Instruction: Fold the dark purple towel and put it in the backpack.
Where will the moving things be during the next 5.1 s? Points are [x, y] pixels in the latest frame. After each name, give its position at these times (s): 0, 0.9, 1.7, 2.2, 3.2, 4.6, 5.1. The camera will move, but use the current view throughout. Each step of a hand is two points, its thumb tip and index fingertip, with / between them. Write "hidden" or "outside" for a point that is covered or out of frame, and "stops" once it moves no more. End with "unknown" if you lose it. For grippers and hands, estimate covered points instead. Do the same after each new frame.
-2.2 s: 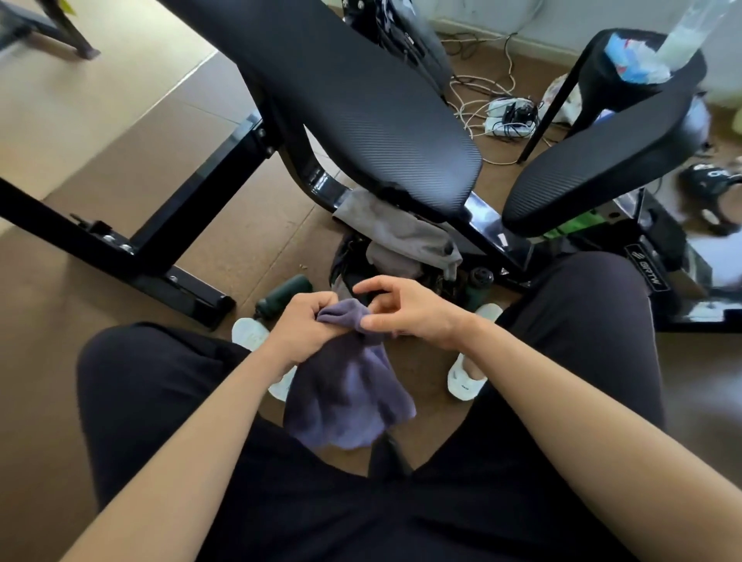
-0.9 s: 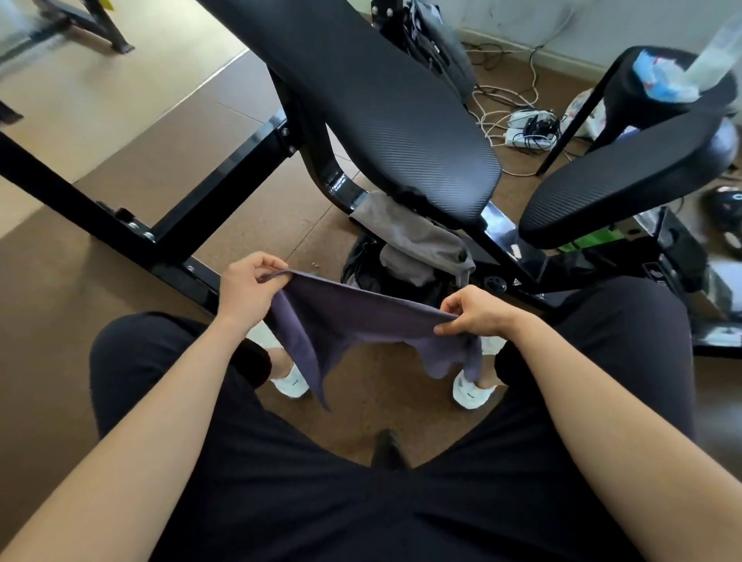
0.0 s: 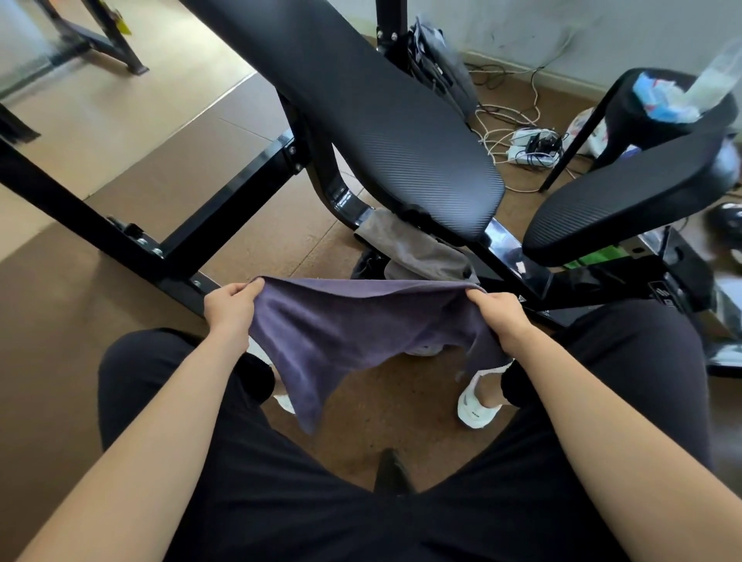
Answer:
dark purple towel: [359, 322] [401, 378] [392, 363] [368, 360] [359, 331] [376, 343] [385, 377]
left hand: [262, 280]/[260, 292] [388, 330]/[393, 325] [376, 331]/[389, 313] [359, 316]/[373, 314] [281, 288]/[287, 280] [347, 307]/[353, 299] [391, 335]/[394, 325]
right hand: [465, 292]/[469, 311] [406, 331]/[406, 329] [417, 322]/[422, 332] [383, 347]/[384, 341] [437, 304]/[447, 294] [404, 342]/[409, 307] [398, 341]/[398, 327]

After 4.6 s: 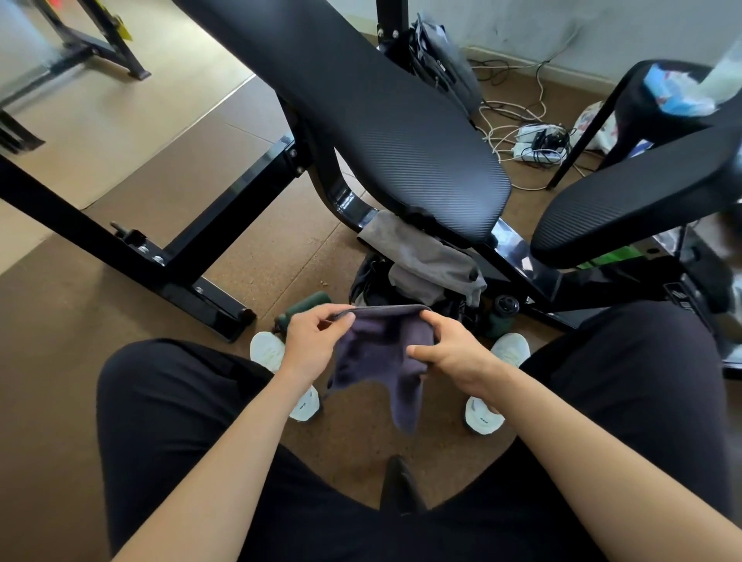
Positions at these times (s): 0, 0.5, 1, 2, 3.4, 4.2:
dark purple towel: [380, 353] [389, 389] [395, 383] [421, 387] [400, 321] [395, 340]
left hand: [349, 316]/[355, 308] [395, 346]/[399, 335] [393, 355]/[401, 338] [398, 372]/[399, 337] [322, 305]/[316, 303] [335, 302]/[337, 322]
right hand: [409, 352]/[414, 314] [403, 351]/[403, 336] [417, 350]/[405, 330] [396, 340]/[398, 337] [486, 273]/[493, 297] [447, 292]/[455, 326]

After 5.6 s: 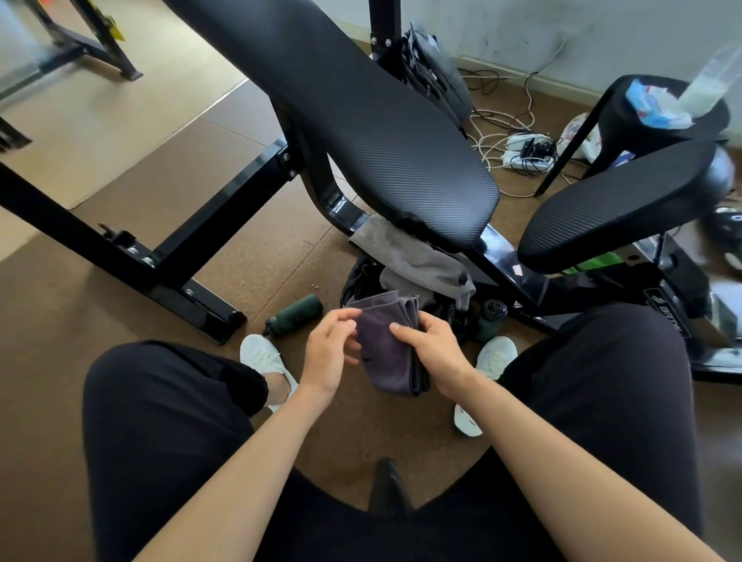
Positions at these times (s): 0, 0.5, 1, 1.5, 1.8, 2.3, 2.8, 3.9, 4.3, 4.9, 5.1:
dark purple towel: [387, 345] [387, 334] [390, 348] [401, 329] [399, 343] [393, 357] [361, 321] [407, 261] [406, 264] [398, 263] hidden
gray and black backpack: [408, 272] [408, 272] [408, 272] [408, 272] [408, 272] [408, 272] [408, 272] [399, 246] [407, 240] [403, 247] [406, 248]
left hand: [350, 321]/[362, 313] [381, 329]/[362, 315] [377, 346]/[356, 316] [387, 360]/[392, 328] [380, 338]/[393, 319] [407, 380]/[405, 321] [372, 324]/[364, 299] [427, 275]/[393, 258] [427, 288]/[418, 267] [421, 301]/[426, 275] [410, 311]/[411, 293]
right hand: [392, 326]/[388, 318] [408, 313]/[404, 308] [396, 322]/[398, 325] [424, 302]/[395, 316] [404, 311]/[397, 315] [402, 314]/[390, 323] [412, 316]/[416, 295] [452, 250]/[436, 227] [455, 246]/[436, 227] [455, 264]/[437, 239] [445, 288]/[425, 265]

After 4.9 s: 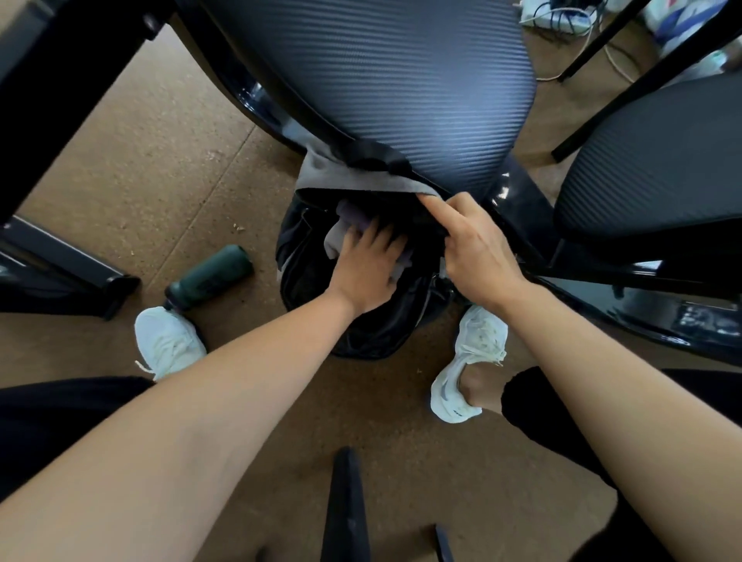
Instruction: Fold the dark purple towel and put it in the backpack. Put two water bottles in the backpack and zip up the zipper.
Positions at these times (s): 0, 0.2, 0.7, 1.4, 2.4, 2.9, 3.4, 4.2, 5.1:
gray and black backpack: [362, 253] [367, 250] [376, 253] [392, 250] [326, 304] [278, 318] [309, 289] [316, 268] [312, 261]
dark green water bottle: [485, 291] [485, 291] [493, 286] [482, 281] [428, 387] [360, 405] [422, 426] [423, 301] [425, 299]
left hand: [393, 279]/[401, 236] [376, 304]/[378, 272] [360, 338]/[354, 359] [398, 234]/[382, 263] [295, 214]/[276, 219] [224, 228]/[199, 207] [380, 362]/[319, 298] [329, 284]/[308, 273] [309, 265]/[248, 197]
right hand: [454, 240]/[425, 192] [434, 278]/[402, 238] [477, 312]/[484, 295] [470, 293]/[492, 267] [418, 410]/[367, 346] [358, 392]/[314, 336] [416, 399]/[352, 357] [435, 277]/[467, 251] [398, 286]/[414, 261]

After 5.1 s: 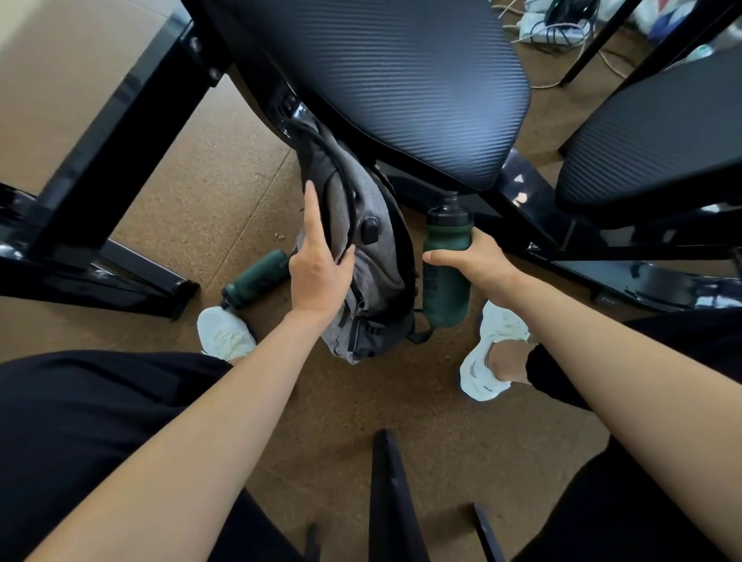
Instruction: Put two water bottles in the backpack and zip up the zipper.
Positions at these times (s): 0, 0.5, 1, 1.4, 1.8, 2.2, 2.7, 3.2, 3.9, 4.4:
gray and black backpack: [354, 238] [361, 235] [348, 231] [346, 227] [341, 229] [353, 237] [353, 237] [355, 237] [348, 252] [321, 266]
dark green water bottle: [446, 267] [406, 333] [435, 339] [440, 231] [417, 270] [402, 275] [400, 284] [396, 301] [390, 334] [390, 334]
left hand: [350, 244]/[306, 188] [347, 241]/[354, 189] [328, 217]/[330, 173] [330, 220]/[322, 175] [325, 218]/[308, 176] [349, 224]/[333, 186] [350, 231]/[333, 193] [351, 234]/[332, 198] [355, 272]/[331, 243] [282, 241]/[217, 233]
right hand: [423, 258]/[435, 238] [418, 355]/[391, 309] [416, 361]/[408, 326] [430, 240]/[446, 223] [404, 293]/[424, 267] [376, 274]/[409, 268] [377, 291]/[405, 265] [380, 308]/[410, 281] [347, 204]/[375, 203] [362, 259]/[359, 248]

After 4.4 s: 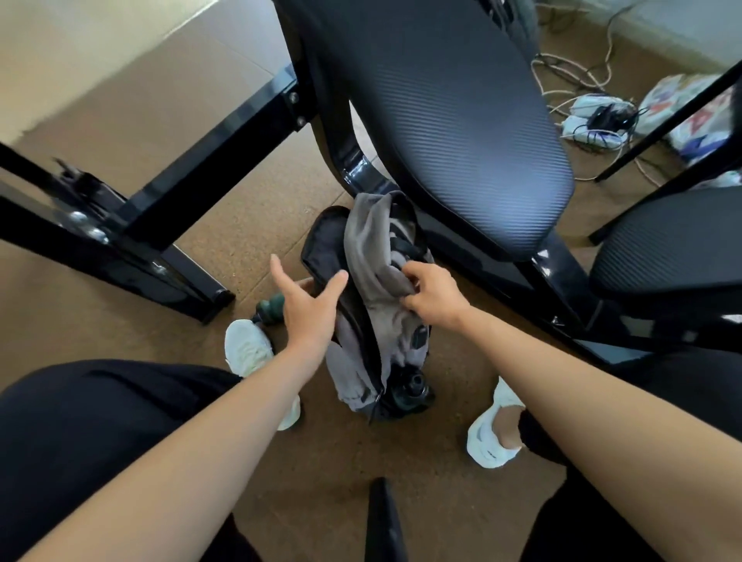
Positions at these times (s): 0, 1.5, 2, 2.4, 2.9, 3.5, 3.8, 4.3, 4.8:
gray and black backpack: [371, 301] [384, 278] [380, 260] [370, 264] [355, 287] [377, 295] [375, 294] [403, 293] [411, 292]
dark green water bottle: [274, 308] [274, 308] [291, 291] [292, 284] [284, 288] [292, 284] [293, 263] [298, 230] [305, 233]
left hand: [344, 272]/[287, 254] [285, 307]/[289, 304] [285, 316]/[277, 283] [299, 304]/[279, 288] [285, 282]/[290, 298] [286, 276]/[305, 288] [295, 241]/[311, 262] [324, 282]/[323, 282] [348, 281]/[344, 288]
right hand: [407, 302]/[406, 292] [358, 273]/[330, 240] [355, 254]/[347, 240] [353, 259]/[329, 213] [309, 276]/[304, 239] [332, 282]/[324, 255] [315, 294]/[292, 241] [291, 231]/[309, 204] [297, 226]/[315, 195]

